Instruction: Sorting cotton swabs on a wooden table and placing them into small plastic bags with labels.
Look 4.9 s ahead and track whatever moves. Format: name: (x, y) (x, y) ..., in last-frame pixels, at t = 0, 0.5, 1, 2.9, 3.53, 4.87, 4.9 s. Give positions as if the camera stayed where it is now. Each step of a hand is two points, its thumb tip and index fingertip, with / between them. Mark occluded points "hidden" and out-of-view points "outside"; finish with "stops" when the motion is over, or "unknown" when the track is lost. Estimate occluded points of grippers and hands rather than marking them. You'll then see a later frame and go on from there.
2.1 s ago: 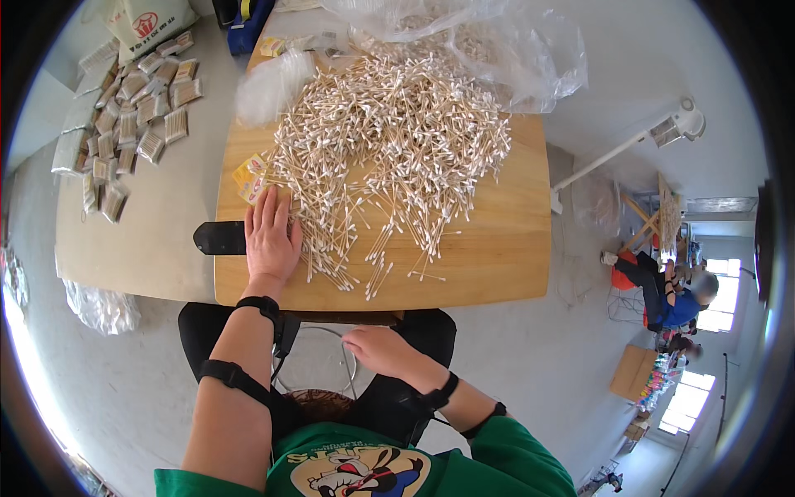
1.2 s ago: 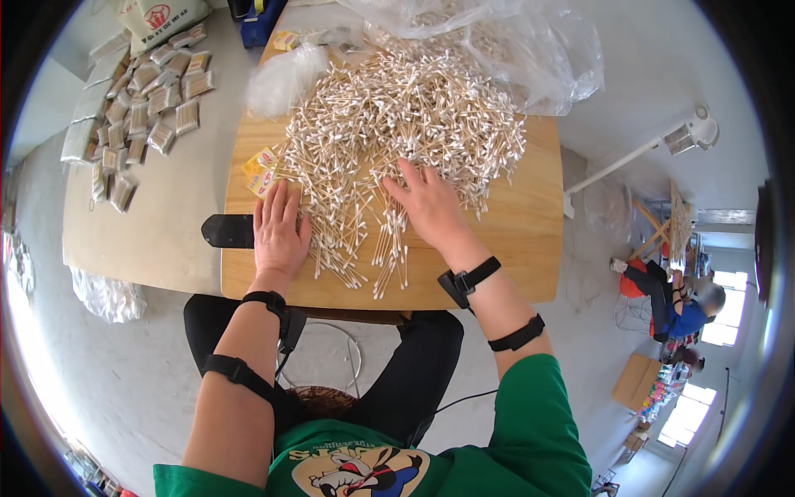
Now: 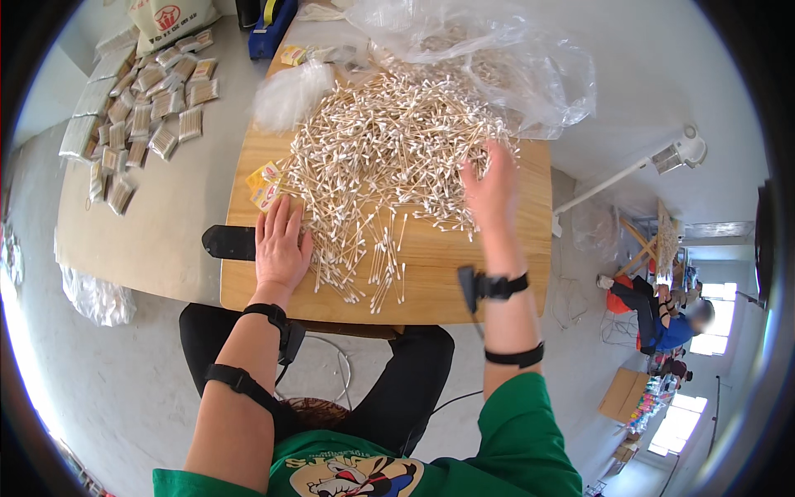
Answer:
pile of cotton swabs: (400, 149) (404, 153) (408, 148) (417, 144) (417, 146) (426, 153) (426, 153)
right hand: (464, 163)/(488, 141) (323, 271)/(325, 234) (414, 201)/(410, 194) (306, 185)/(293, 165) (451, 138)/(448, 124) (389, 278)/(381, 265) (390, 272)/(383, 260)

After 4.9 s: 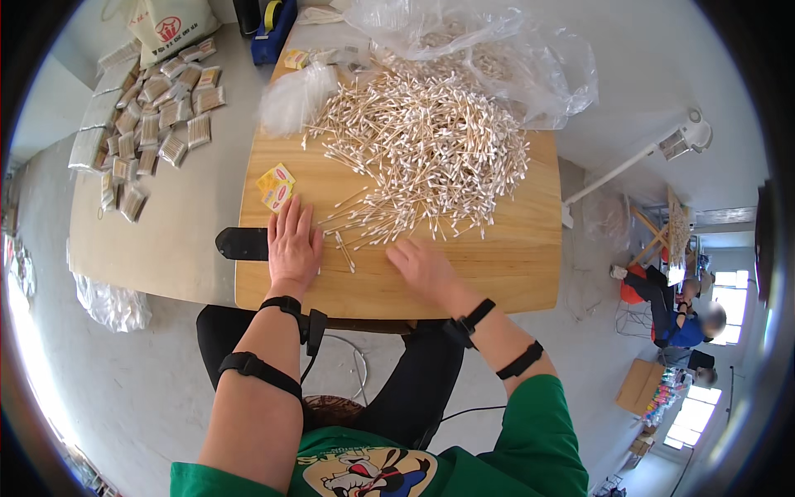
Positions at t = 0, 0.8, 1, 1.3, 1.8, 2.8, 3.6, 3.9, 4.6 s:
small clear plastic bag: hidden hidden hidden hidden hidden hidden hidden (292, 111) (298, 256)
right hand: (399, 268)/(391, 257) (393, 222)/(391, 213) (370, 251)/(364, 240) (326, 290)/(321, 279) (368, 240)/(362, 220) (351, 226)/(355, 205) (353, 229)/(357, 207) unknown

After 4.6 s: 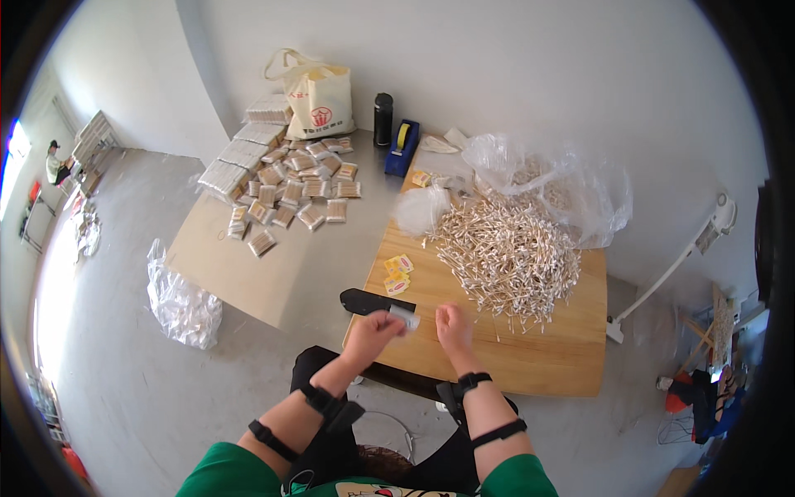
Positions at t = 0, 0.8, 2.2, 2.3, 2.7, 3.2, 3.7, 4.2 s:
small clear plastic bag: (404, 319) (383, 423) (400, 449) (397, 451) (379, 407) (358, 350) (335, 302) (332, 297)
left hand: (400, 325)/(402, 327) (393, 402)/(393, 409) (400, 441)/(395, 438) (393, 441)/(387, 437) (396, 414)/(401, 389) (362, 354)/(359, 336) (329, 303)/(341, 288) (325, 303)/(334, 285)
right hand: (438, 313)/(447, 301) (394, 420)/(392, 413) (402, 441)/(401, 437) (402, 441)/(399, 434) (389, 410)/(388, 401) (403, 347)/(407, 340) (447, 345)/(450, 333) (446, 344)/(449, 332)

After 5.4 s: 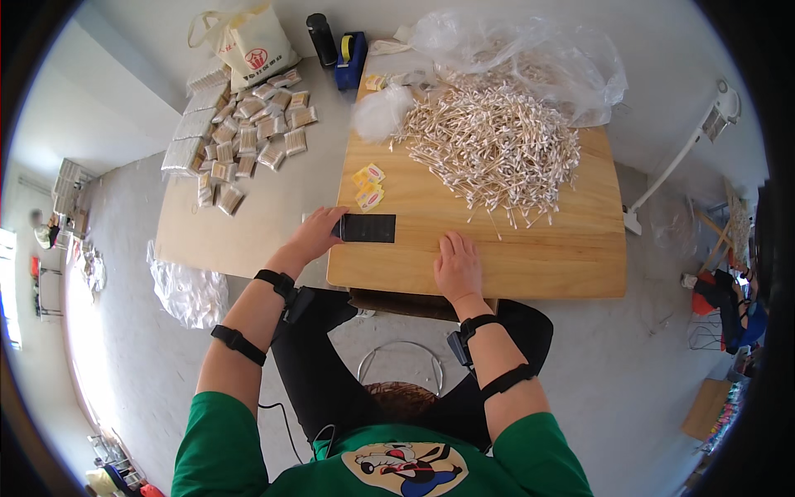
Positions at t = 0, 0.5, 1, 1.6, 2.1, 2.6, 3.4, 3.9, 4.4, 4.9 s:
yellow paper label: (370, 198) (370, 198) (370, 198) (368, 174) (371, 168) stops
left hand: (338, 244)/(345, 210) (339, 245)/(342, 203) (344, 237)/(349, 209) (366, 195)/(374, 182) (403, 239)/(403, 222) (463, 216)/(460, 211) (435, 255)/(434, 242) (433, 249)/(432, 245) (419, 238)/(420, 228) (426, 241)/(430, 232)
right hand: (441, 257)/(444, 239) (435, 259)/(439, 243) (429, 259)/(431, 239) (445, 265)/(447, 243) (498, 236)/(505, 231) (469, 243)/(471, 242) (465, 229)/(469, 222) (481, 222)/(486, 218) (485, 220)/(488, 218) (477, 236)/(481, 229)

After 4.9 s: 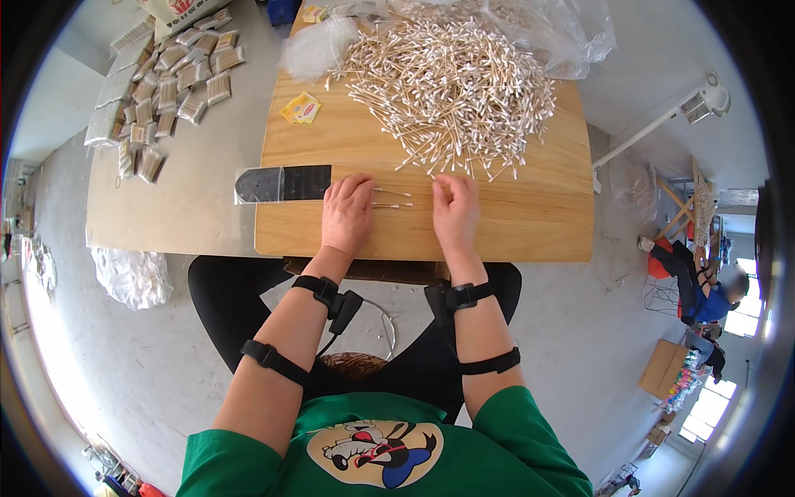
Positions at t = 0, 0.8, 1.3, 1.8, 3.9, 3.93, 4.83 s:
right hand: (429, 188)/(434, 180) (427, 179)/(433, 178) (418, 199)/(423, 199) (403, 200)/(405, 196) (435, 181)/(439, 179) (435, 183)/(439, 180) (427, 176)/(430, 173)

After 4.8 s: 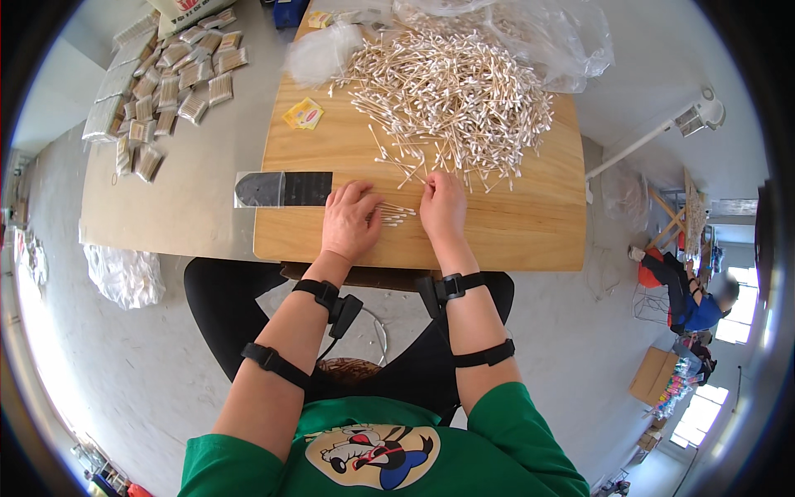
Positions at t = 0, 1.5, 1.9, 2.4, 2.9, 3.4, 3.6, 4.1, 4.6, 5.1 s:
single cotton swab: (415, 176) (407, 182) (398, 189) (388, 196) stops
left hand: (375, 211)/(380, 199) (382, 207)/(386, 183) (382, 206)/(385, 184) (376, 200)/(374, 198) stops
right hand: (425, 186)/(428, 182) (425, 188)/(427, 186) (412, 193)/(415, 190) (400, 195)/(400, 192) (403, 196)/(405, 197) (402, 197)/(403, 196) (401, 197)/(402, 196) (400, 197)/(400, 195) stops

